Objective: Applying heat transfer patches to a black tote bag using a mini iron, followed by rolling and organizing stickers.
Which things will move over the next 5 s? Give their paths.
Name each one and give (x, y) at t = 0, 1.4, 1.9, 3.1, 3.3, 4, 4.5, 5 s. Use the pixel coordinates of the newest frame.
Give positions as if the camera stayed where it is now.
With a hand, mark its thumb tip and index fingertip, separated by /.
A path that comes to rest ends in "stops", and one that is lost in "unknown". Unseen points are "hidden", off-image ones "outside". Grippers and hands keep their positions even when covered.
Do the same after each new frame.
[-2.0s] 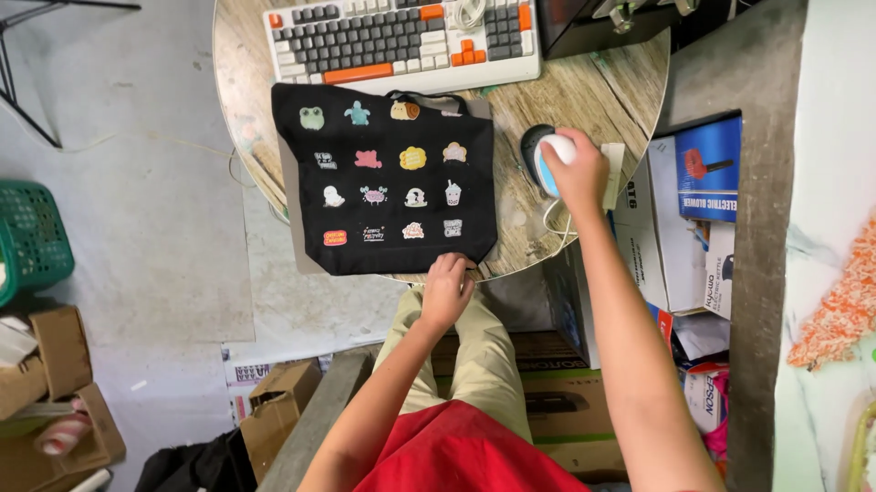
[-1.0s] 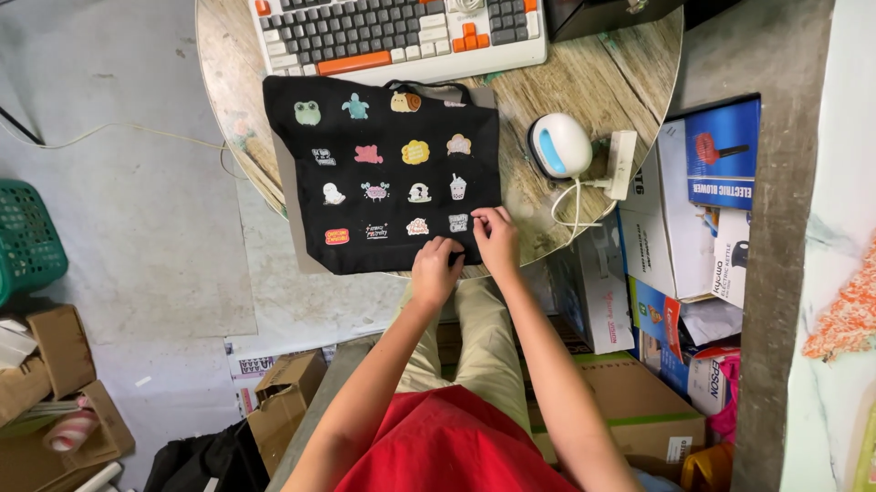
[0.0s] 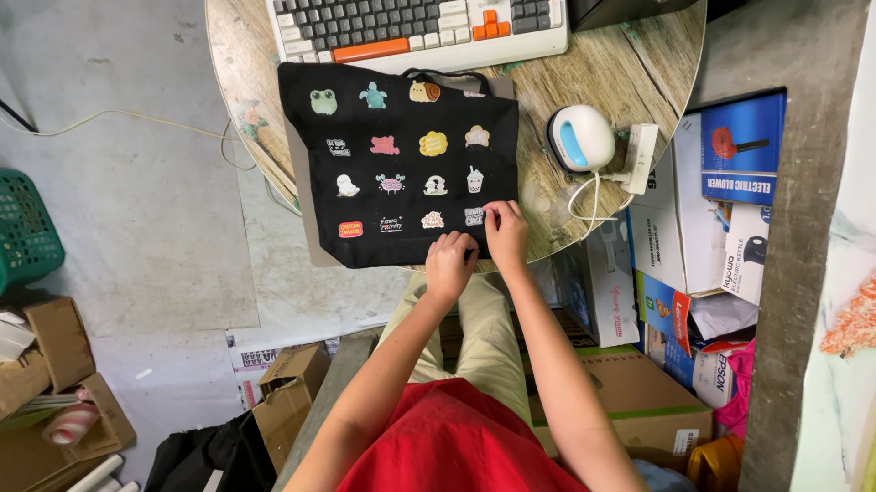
left hand: (475, 252)/(472, 248) (475, 252)/(473, 248) (474, 252)/(473, 248) (474, 248)/(472, 245) (475, 248)/(472, 245) (464, 234)/(461, 230) (463, 229)/(461, 222) (465, 229)/(462, 222)
right hand: (488, 210)/(487, 208) (486, 213)/(489, 207) (484, 210)/(488, 210) (487, 214)/(490, 210) (485, 213)/(488, 212) (486, 209)/(491, 209) (488, 215)/(494, 216) (487, 224)/(493, 224)

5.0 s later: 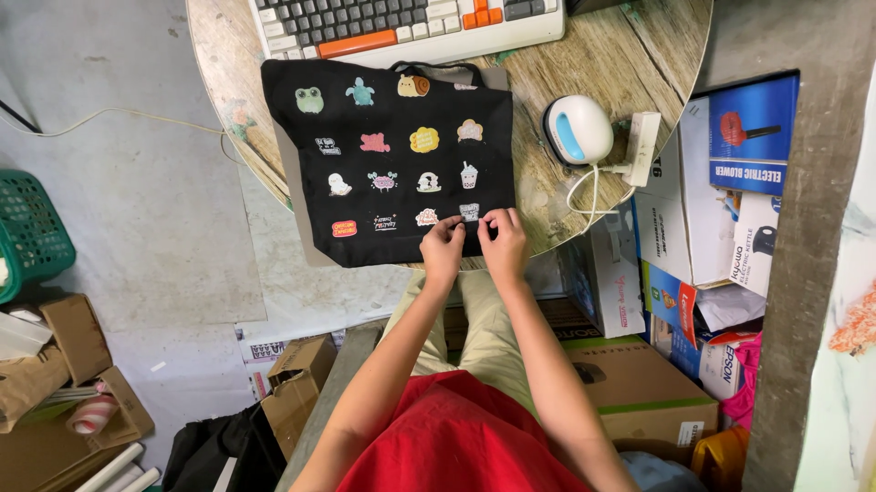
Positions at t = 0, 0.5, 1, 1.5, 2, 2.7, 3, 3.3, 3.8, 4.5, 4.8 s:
left hand: (460, 225)/(458, 218) (461, 224)/(459, 220) (462, 224)/(461, 220) (455, 222)/(459, 218) (454, 222)/(458, 217) (454, 223)/(459, 220) (452, 223)/(455, 218) (450, 224)/(453, 221) (450, 229)/(449, 228) (509, 245)/(496, 258) (492, 252)/(479, 264)
right hand: (482, 221)/(488, 221) (483, 221)/(488, 222) (483, 223)/(489, 222) (465, 222)/(472, 218) (464, 223)/(472, 218) (466, 220)/(471, 218) (465, 223)/(469, 218) (468, 227)/(468, 220) (476, 232)/(470, 223) (566, 136)/(599, 96) (570, 134)/(601, 94)

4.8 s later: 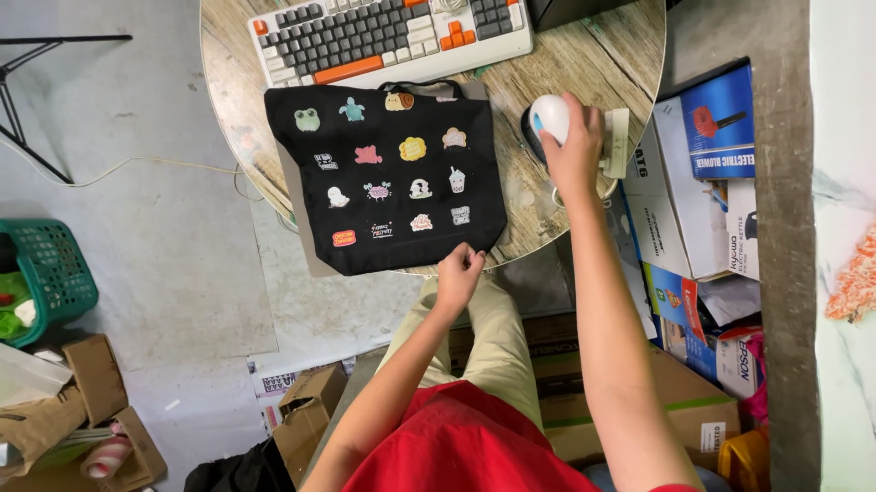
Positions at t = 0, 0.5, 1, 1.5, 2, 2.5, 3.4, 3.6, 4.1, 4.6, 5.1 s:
white and blue mini iron: (552, 122) (472, 211) (464, 217) hidden hidden hidden hidden hidden hidden hidden hidden
left hand: (482, 252)/(471, 264) (431, 232)/(423, 248) (429, 217)/(421, 235) (504, 187)/(494, 186) (480, 192)/(485, 178) stops
right hand: (543, 135)/(565, 95) (476, 231)/(455, 198) (469, 239)/(449, 210) (444, 207)/(454, 191) (464, 199)/(462, 171) (459, 187)/(453, 156) (457, 203)/(455, 173) (455, 210)/(454, 185) (454, 213)/(457, 202) stops

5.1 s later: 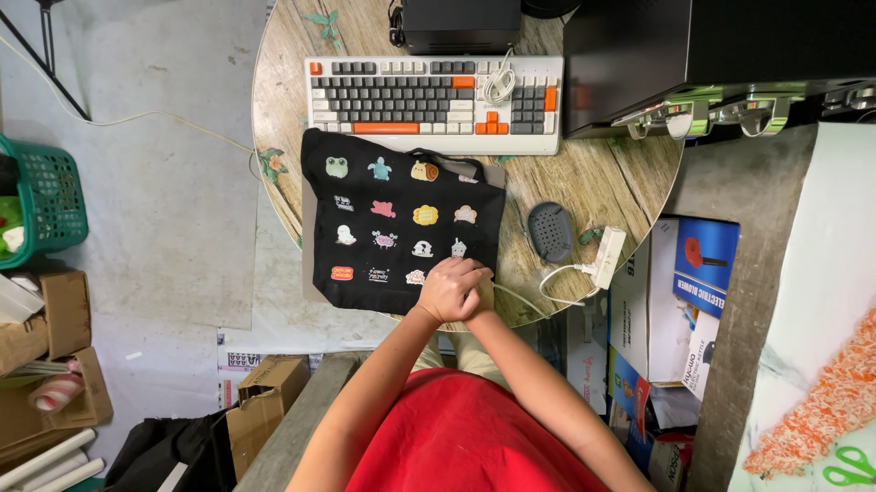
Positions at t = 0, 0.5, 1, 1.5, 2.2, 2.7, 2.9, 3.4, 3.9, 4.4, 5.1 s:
white and blue mini iron: hidden hidden hidden hidden hidden hidden (457, 287) (457, 283) (506, 275) (559, 234) (559, 242)
left hand: (475, 291)/(487, 274) (475, 293)/(489, 277) (447, 260)/(458, 257) (446, 249)/(457, 253) (449, 248)/(458, 254) (442, 252)/(450, 253) (419, 257)/(431, 255) (452, 332)/(450, 313) (476, 322)/(470, 308) (535, 341)/(537, 331) (547, 342)/(552, 333)
right hand: (448, 279)/(451, 266) (450, 273)/(453, 263) (448, 276)/(456, 279) (456, 258)/(458, 268) (459, 258)/(458, 267) (456, 269)/(454, 264) (444, 296)/(442, 279) (446, 307)/(433, 288) (497, 290)/(504, 263) (555, 243)/(575, 213) (575, 297)/(609, 273)

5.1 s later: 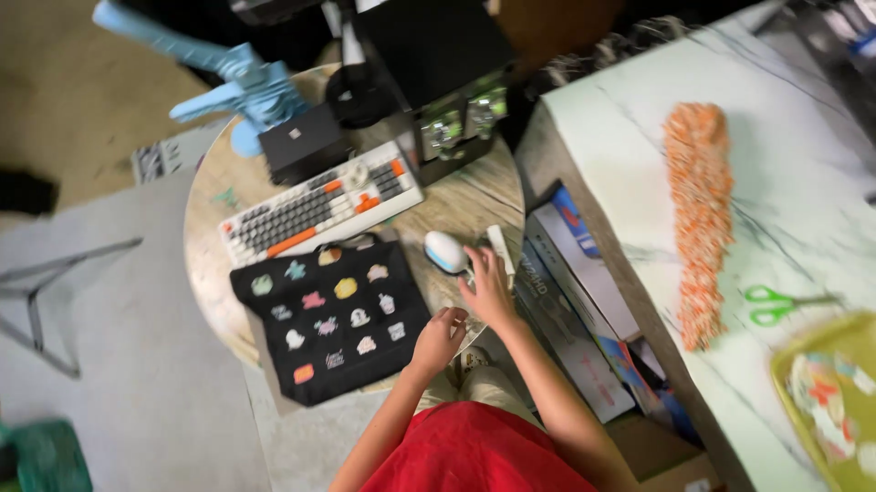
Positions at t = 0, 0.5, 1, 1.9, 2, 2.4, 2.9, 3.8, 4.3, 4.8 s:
bunch of loose cut-out stickers: (825, 403) (825, 403) (825, 403) (859, 414) (864, 416) outside (871, 411) (875, 420) stops
left hand: (462, 327)/(464, 318) (602, 335)/(609, 326) (820, 399)/(832, 391) (825, 391)/(862, 377) (836, 389)/(863, 378) (857, 406)/(870, 394) (849, 380)/outside outside outside outside
right hand: (462, 280)/(468, 247) (615, 335)/(637, 314) (822, 430)/(865, 424) (855, 460)/outside (855, 457)/outside outside (855, 418)/(874, 412) outside outside outside

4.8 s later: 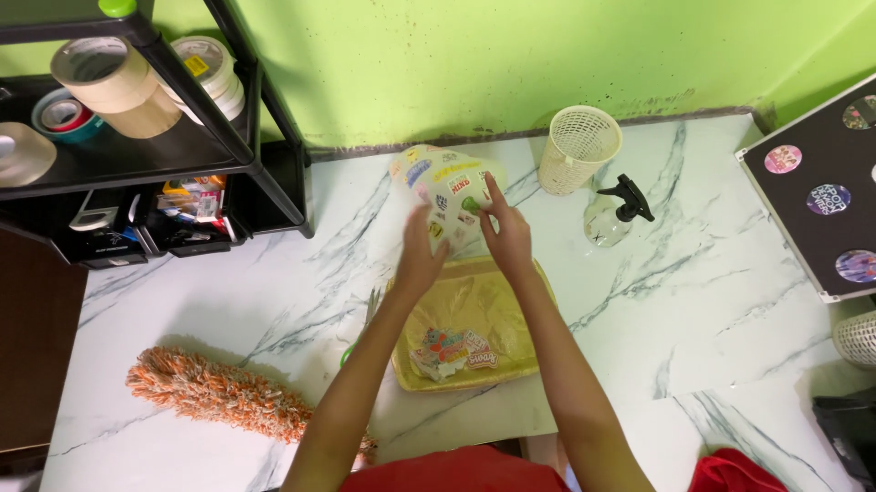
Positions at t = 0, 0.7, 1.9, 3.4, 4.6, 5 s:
clear sheet of colorful stickers: (448, 191) (454, 281) (466, 288) (452, 235) (459, 249) (460, 251)
left hand: (448, 242)/(429, 206) (456, 331)/(465, 305) (444, 341)/(452, 326) (454, 308)/(461, 285) (435, 307)/(433, 298) (430, 307)/(437, 295)
right hand: (481, 213)/(492, 177) (512, 343)/(512, 330) (472, 346)/(480, 329) (477, 285)/(480, 269) (454, 307)/(454, 294) (454, 308)/(456, 296)

